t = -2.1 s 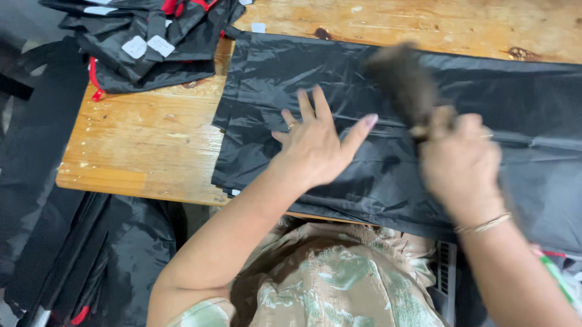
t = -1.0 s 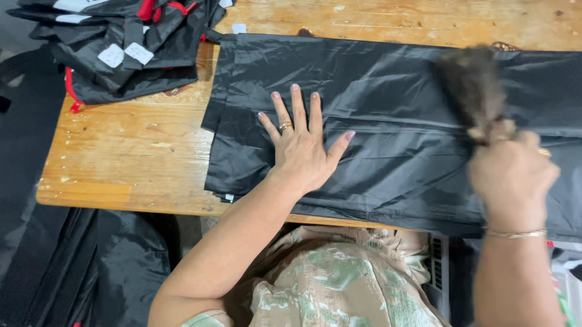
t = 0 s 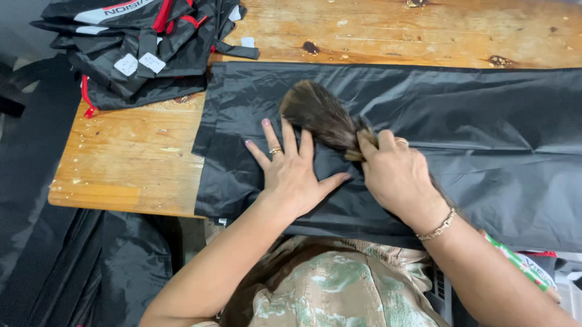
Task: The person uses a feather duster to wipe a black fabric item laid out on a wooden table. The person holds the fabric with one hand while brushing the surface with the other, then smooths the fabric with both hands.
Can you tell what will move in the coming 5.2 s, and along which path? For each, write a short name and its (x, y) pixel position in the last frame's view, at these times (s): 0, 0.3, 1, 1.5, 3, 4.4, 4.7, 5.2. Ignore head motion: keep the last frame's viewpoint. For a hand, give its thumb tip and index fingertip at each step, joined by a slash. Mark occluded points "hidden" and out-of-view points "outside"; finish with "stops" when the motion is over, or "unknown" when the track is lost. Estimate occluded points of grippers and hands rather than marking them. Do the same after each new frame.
brown feather duster with green handle: (387, 168) (467, 148) (523, 148) (451, 140) (455, 68) (399, 46) stops
long black folded fabric: (418, 153) (394, 153) (399, 152) (398, 150) (388, 148) (392, 154) (398, 152) (395, 150)
left hand: (348, 175)/(304, 128) (321, 168)/(278, 118) (349, 148)/(328, 110) (344, 149)/(324, 107) (370, 170)/(348, 121) (363, 185)/(333, 126) (362, 175)/(337, 124) (374, 213)/(351, 186)
right hand: (372, 159)/(368, 132) (441, 134)/(459, 122) (512, 143)/(521, 135) (442, 131)/(445, 125) (421, 66)/(410, 65) (472, 135)/(515, 109) (359, 174)/(367, 132) (393, 235)/(392, 189)

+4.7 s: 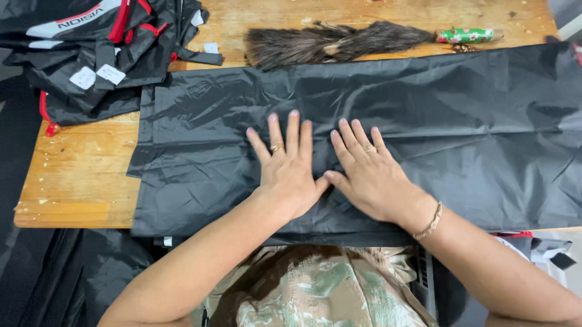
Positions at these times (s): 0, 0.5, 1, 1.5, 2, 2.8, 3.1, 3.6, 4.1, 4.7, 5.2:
brown feather duster with green handle: (366, 42) (366, 42) (366, 42) (366, 42) (366, 42) (362, 38) outside (356, 148) (331, 154) (339, 141) (310, 148)
long black folded fabric: (368, 147) (363, 146) (358, 142) (363, 152) (371, 149) (363, 146) (361, 146) (367, 149) (357, 154) (348, 150) (349, 150)
left hand: (335, 173)/(307, 124) (346, 211)/(324, 185) (329, 224)/(325, 196) (331, 233)/(328, 186) (309, 126)/(282, 95) (301, 110)/(278, 96) (301, 111)/(281, 99) (300, 115)/(278, 93) (294, 96)/(256, 65) (289, 98)/(249, 59) (300, 104)/(263, 62)
right hand: (331, 173)/(337, 129) (367, 232)/(362, 185) (369, 214)/(372, 217) (326, 155)/(323, 123) (356, 111)/(369, 79) (391, 46)/(383, 37) (406, 15)/outside (384, 170)/(364, 140) (348, 180)/(334, 154) (356, 162)/(343, 141) (329, 164)/(313, 148)

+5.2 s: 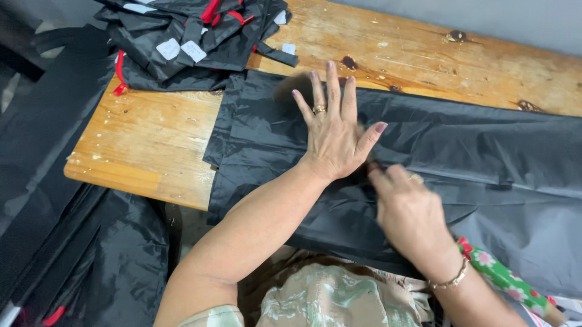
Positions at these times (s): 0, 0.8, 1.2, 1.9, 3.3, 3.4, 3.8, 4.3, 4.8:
brown feather duster with green handle: (373, 168) (481, 163) (450, 168) (414, 202) (462, 185) (465, 186) (465, 183) (405, 188) (422, 180)
long black folded fabric: (418, 180) (417, 183) (418, 181) (420, 182) (410, 181) (412, 182) (411, 182) (360, 164) (373, 170)
left hand: (382, 125)/(350, 77) (379, 141)/(347, 101) (376, 140)/(346, 101) (370, 111)/(335, 83) (321, 120)/(327, 82) (320, 116)/(328, 78) (347, 93)/(326, 84) (318, 39)/(321, 35) (377, 148)/(357, 104)
right hand: (387, 188)/(374, 169) (481, 190)/(476, 170) (466, 193)/(458, 172) (437, 236)/(426, 206) (460, 208)/(461, 182) (459, 207)/(461, 182) (458, 207)/(466, 180) (404, 208)/(409, 179) (425, 207)/(417, 177)

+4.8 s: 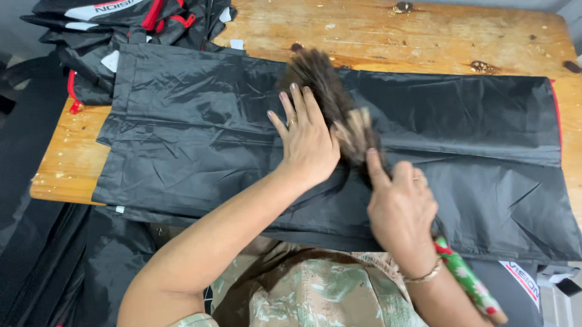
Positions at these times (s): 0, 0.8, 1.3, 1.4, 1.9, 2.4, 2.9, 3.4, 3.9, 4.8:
brown feather duster with green handle: (367, 154) (441, 146) (351, 175) (385, 163) (358, 173) (515, 148) (430, 155) (358, 186) (496, 151) (342, 188)
left hand: (332, 130)/(307, 89) (345, 142)/(321, 110) (326, 120)/(291, 92) (331, 122)/(295, 93) (329, 121)/(292, 94) (335, 124)/(300, 97) (337, 127)/(303, 97) (333, 128)/(294, 95) (342, 159)/(316, 120) (314, 152)/(274, 108)
right hand: (385, 181)/(373, 153) (452, 174)/(443, 154) (375, 203)/(361, 174) (406, 191)/(395, 167) (389, 201)/(374, 172) (513, 167)/(508, 151) (443, 176)/(437, 167) (390, 216)/(375, 185) (493, 170)/(488, 150) (374, 215)/(354, 186)

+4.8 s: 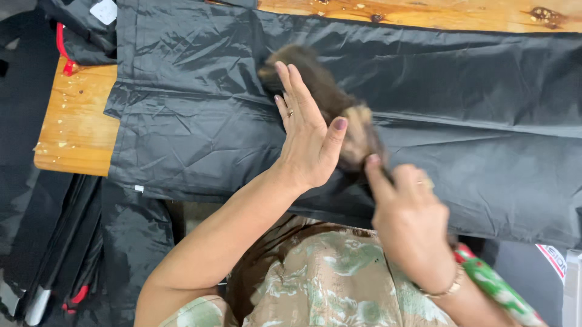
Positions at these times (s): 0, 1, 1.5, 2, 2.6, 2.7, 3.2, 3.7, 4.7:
brown feather duster with green handle: (368, 159) (477, 118) (394, 139) (547, 114) (545, 113) (453, 131) (499, 150) (464, 147) (382, 135)
left hand: (344, 120)/(293, 66) (367, 129)/(322, 73) (371, 148)/(343, 105) (375, 147)/(345, 91) (375, 138)/(334, 82) (362, 131)/(314, 71) (340, 110)/(308, 85) (310, 123)/(273, 75) (356, 157)/(320, 101)
right hand: (403, 189)/(382, 158) (484, 142)/(475, 141) (424, 163)/(408, 137) (553, 131)/(537, 131) (542, 138)/(536, 120) (477, 165)/(459, 148) (497, 177)/(496, 152) (465, 170)/(458, 151) (413, 159)/(396, 137)

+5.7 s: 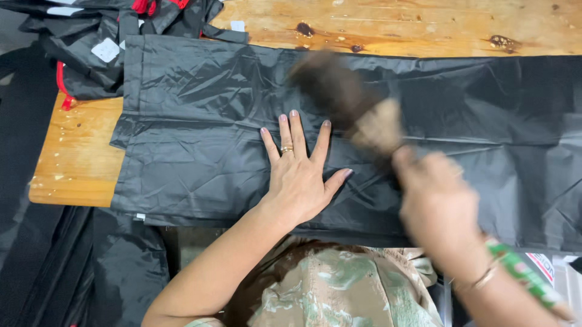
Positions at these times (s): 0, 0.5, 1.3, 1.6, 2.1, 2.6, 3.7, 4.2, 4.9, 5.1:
brown feather duster with green handle: (394, 147) (543, 129) (516, 133) (547, 139) (435, 142) (551, 134) (375, 173) (396, 179) (443, 151) (380, 182)
long black folded fabric: (356, 141) (368, 138) (362, 138) (362, 139) (362, 140) (366, 142) (367, 143) (369, 140) (365, 144) (368, 146)
left hand: (348, 171)/(322, 131) (362, 165)/(337, 118) (367, 113)/(342, 71) (364, 115)/(341, 74) (361, 114)/(337, 74) (352, 105)/(328, 60) (343, 89)/(305, 48) (340, 86)/(302, 48) (338, 84)/(300, 45) (343, 84)/(304, 37)
right hand: (427, 178)/(409, 156) (541, 154)/(533, 131) (519, 154)/(515, 144) (544, 167)/(545, 147) (463, 178)/(450, 146) (539, 163)/(544, 136) (408, 197)/(387, 174) (433, 197)/(416, 175) (444, 178)/(438, 154) (412, 204)/(396, 179)

